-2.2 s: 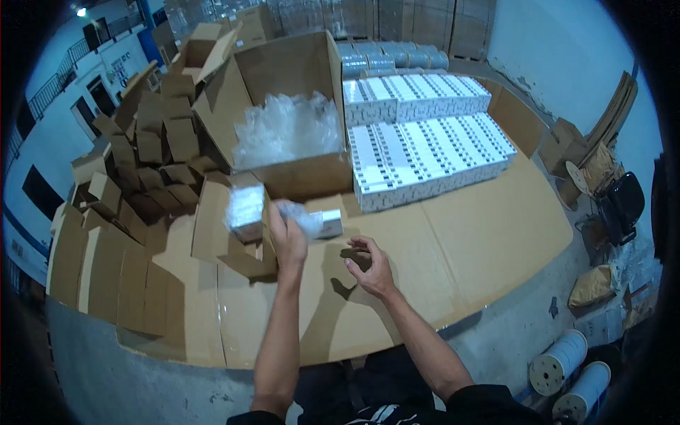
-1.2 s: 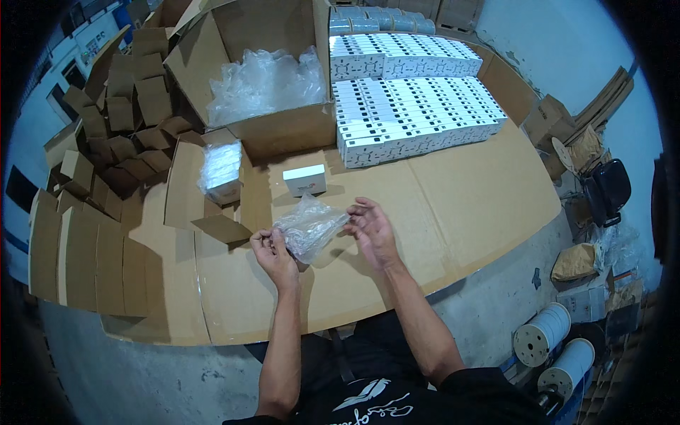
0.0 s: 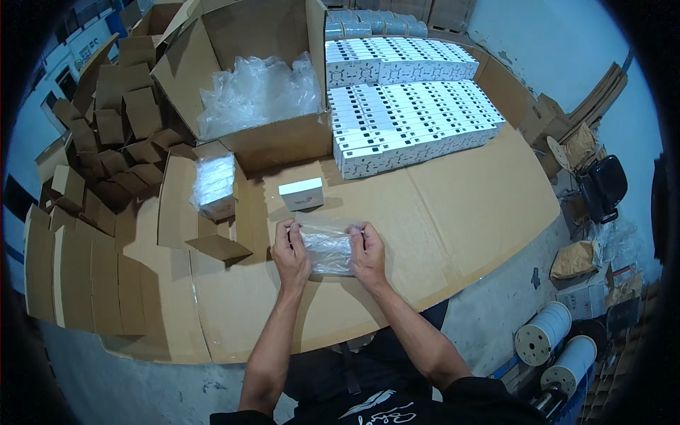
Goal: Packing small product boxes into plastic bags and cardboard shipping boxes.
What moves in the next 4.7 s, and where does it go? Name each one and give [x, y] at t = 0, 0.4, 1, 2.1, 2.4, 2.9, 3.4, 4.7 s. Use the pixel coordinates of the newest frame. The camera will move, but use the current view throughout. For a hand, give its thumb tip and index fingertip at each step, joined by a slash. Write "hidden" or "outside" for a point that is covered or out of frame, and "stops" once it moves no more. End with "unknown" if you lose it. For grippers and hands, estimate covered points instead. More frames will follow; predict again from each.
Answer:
clear plastic bag: [327, 248] [315, 242] [320, 252] [317, 235] [319, 235] [312, 232] [313, 245] [308, 229]
small white product box: [302, 194] [302, 194] [302, 194] [302, 194] [302, 194] [302, 194] [302, 194] [317, 162]
left hand: [293, 224]/[297, 226] [283, 228]/[290, 234] [285, 228]/[294, 234] [322, 256]/[309, 237] [323, 256]/[310, 236] [319, 251]/[306, 232] [324, 258]/[307, 229] [317, 253]/[298, 226]
right hand: [352, 228]/[347, 232] [339, 211]/[333, 221] [331, 221]/[326, 228] [340, 208]/[338, 190] [330, 212]/[329, 203] [327, 223]/[328, 217] [318, 240]/[296, 232] [338, 179]/[348, 166]

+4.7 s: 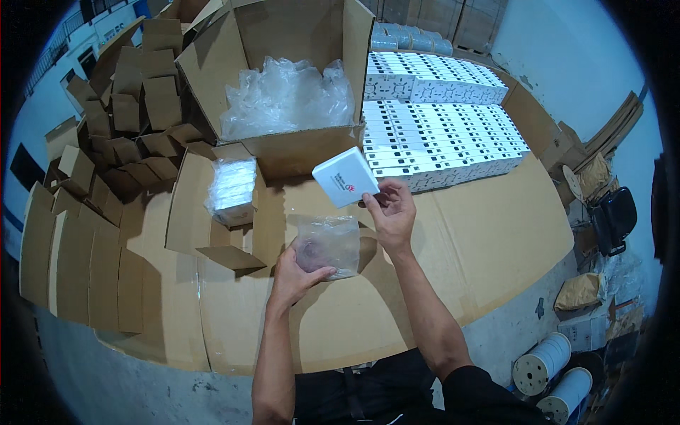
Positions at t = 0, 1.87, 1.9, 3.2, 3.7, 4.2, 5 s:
clear plastic bag: [327, 245] [325, 234] [325, 234] [323, 231] [324, 233] [325, 232] [329, 229]
small white product box: [346, 177] [326, 233] [326, 233] [325, 233] [326, 235] [327, 233] [333, 231]
left hand: [335, 271]/[316, 241] [309, 225]/[308, 218] [307, 224]/[308, 218] [321, 235]/[314, 221] [309, 228]/[302, 232] [308, 224]/[300, 230] [324, 239]/[320, 233]
right hand: [364, 197]/[376, 185] [344, 216]/[335, 213] [346, 213]/[335, 211] [338, 235]/[332, 220] [341, 223]/[347, 225] [353, 214]/[350, 192] [340, 229]/[333, 218]

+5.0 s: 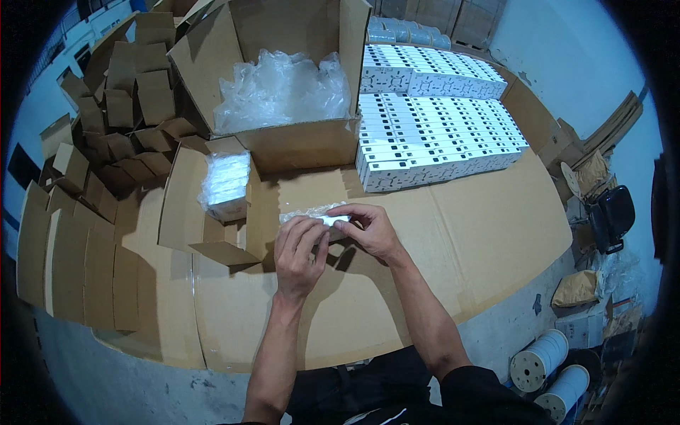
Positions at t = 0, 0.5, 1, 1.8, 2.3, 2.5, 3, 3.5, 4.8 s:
clear plastic bag: [325, 224] [320, 223] [323, 227] [228, 174] [232, 198] [230, 205] [232, 213] stops
small white product box: [329, 226] [322, 224] [323, 228] [232, 175] [233, 199] [232, 205] [232, 214] stops
left hand: [320, 234]/[316, 227] [315, 226]/[308, 213] [318, 229]/[312, 213] [334, 303]/[317, 273] [337, 303]/[319, 273] [336, 302]/[319, 274] [337, 304]/[319, 276] [331, 257]/[316, 229] [317, 213]/[315, 199]
right hand: [336, 224]/[329, 213] [342, 221]/[338, 189] [345, 226]/[338, 211] [267, 178]/[262, 165] [255, 192]/[251, 180] [252, 198]/[249, 188] [250, 205]/[248, 198] [297, 207]/[288, 181] [437, 93]/[433, 84]

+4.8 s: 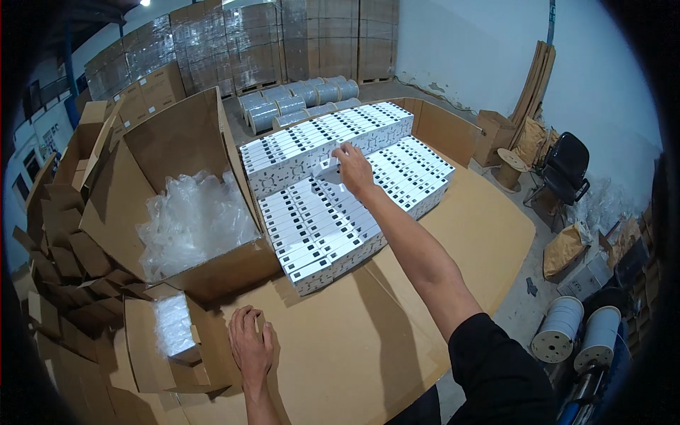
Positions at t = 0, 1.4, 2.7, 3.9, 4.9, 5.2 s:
small white product box: [331, 169] [251, 312] [255, 323] stops
clear plastic bag: hidden hidden hidden [171, 171] [151, 161] [175, 207]
left hand: [264, 327]/[257, 315] [252, 326]/[235, 308] [223, 271]/[215, 264] [158, 173]/[157, 173] [145, 176]/[143, 177] [181, 247]/[184, 248]
right hand: [341, 163]/[333, 155] [279, 315]/[279, 306] [304, 319]/[295, 304] [301, 322]/[295, 307] [296, 317]/[292, 309] [303, 317]/[303, 308]

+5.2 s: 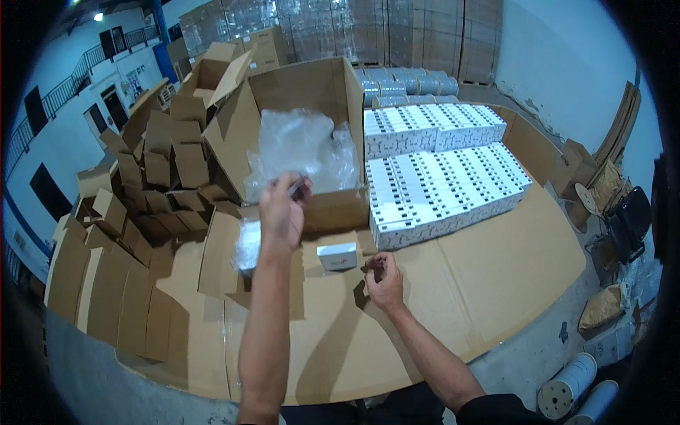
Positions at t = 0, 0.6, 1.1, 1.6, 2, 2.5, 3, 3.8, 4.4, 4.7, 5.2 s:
small white product box: [338, 257] [338, 257] [338, 257] [338, 257] [338, 257] [338, 257] [338, 257] [338, 257] [338, 257] [333, 256] [335, 236]
clear plastic bag: [294, 141] [349, 323] [327, 329] [347, 330] [339, 329] [343, 328] [346, 319] [339, 321] [334, 301] [328, 293] [330, 291]
left hand: [290, 175]/[293, 177] [346, 332]/[342, 325] [304, 313]/[313, 314] [319, 317]/[327, 325] [299, 314]/[307, 318] [346, 336]/[331, 314] [346, 337]/[335, 318] [345, 332]/[327, 314] [342, 320]/[324, 301] [337, 312]/[320, 294] [339, 311]/[321, 292]
right hand: [369, 270]/[372, 262] [359, 316]/[362, 308] [361, 333]/[368, 333] [356, 306]/[358, 304] [360, 318]/[361, 323] [357, 311]/[355, 314] [365, 286]/[364, 273] [341, 323]/[331, 311] [350, 259]/[339, 230] [354, 263]/[348, 237] [352, 246]/[351, 232]

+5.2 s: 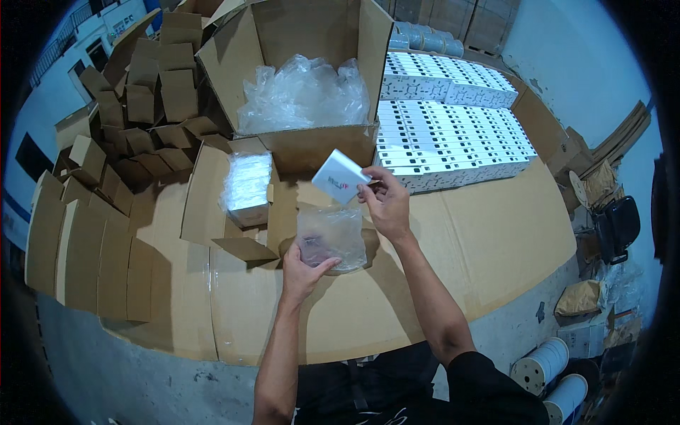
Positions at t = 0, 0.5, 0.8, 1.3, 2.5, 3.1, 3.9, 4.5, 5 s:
small white product box: [341, 176] [336, 186] [341, 204] [339, 220] [340, 246] [337, 243] [336, 244] [341, 242] [344, 245]
clear plastic bag: [330, 237] [331, 234] [333, 240] [336, 243] [339, 248] [337, 245] [334, 238] [334, 237] [339, 242]
left hand: [339, 259]/[320, 237] [339, 258]/[321, 235] [340, 259]/[323, 236] [338, 253]/[323, 235] [315, 230]/[319, 219] [308, 228]/[318, 220] [297, 229]/[307, 220] [337, 244]/[328, 225] [330, 240]/[321, 242]
right hand: [360, 189]/[360, 173] [363, 186]/[368, 180] [363, 197]/[370, 189] [358, 207]/[361, 200] [364, 215]/[350, 216] [364, 227]/[359, 223] [355, 238]/[359, 216] [353, 247]/[353, 222] [359, 239]/[360, 239]

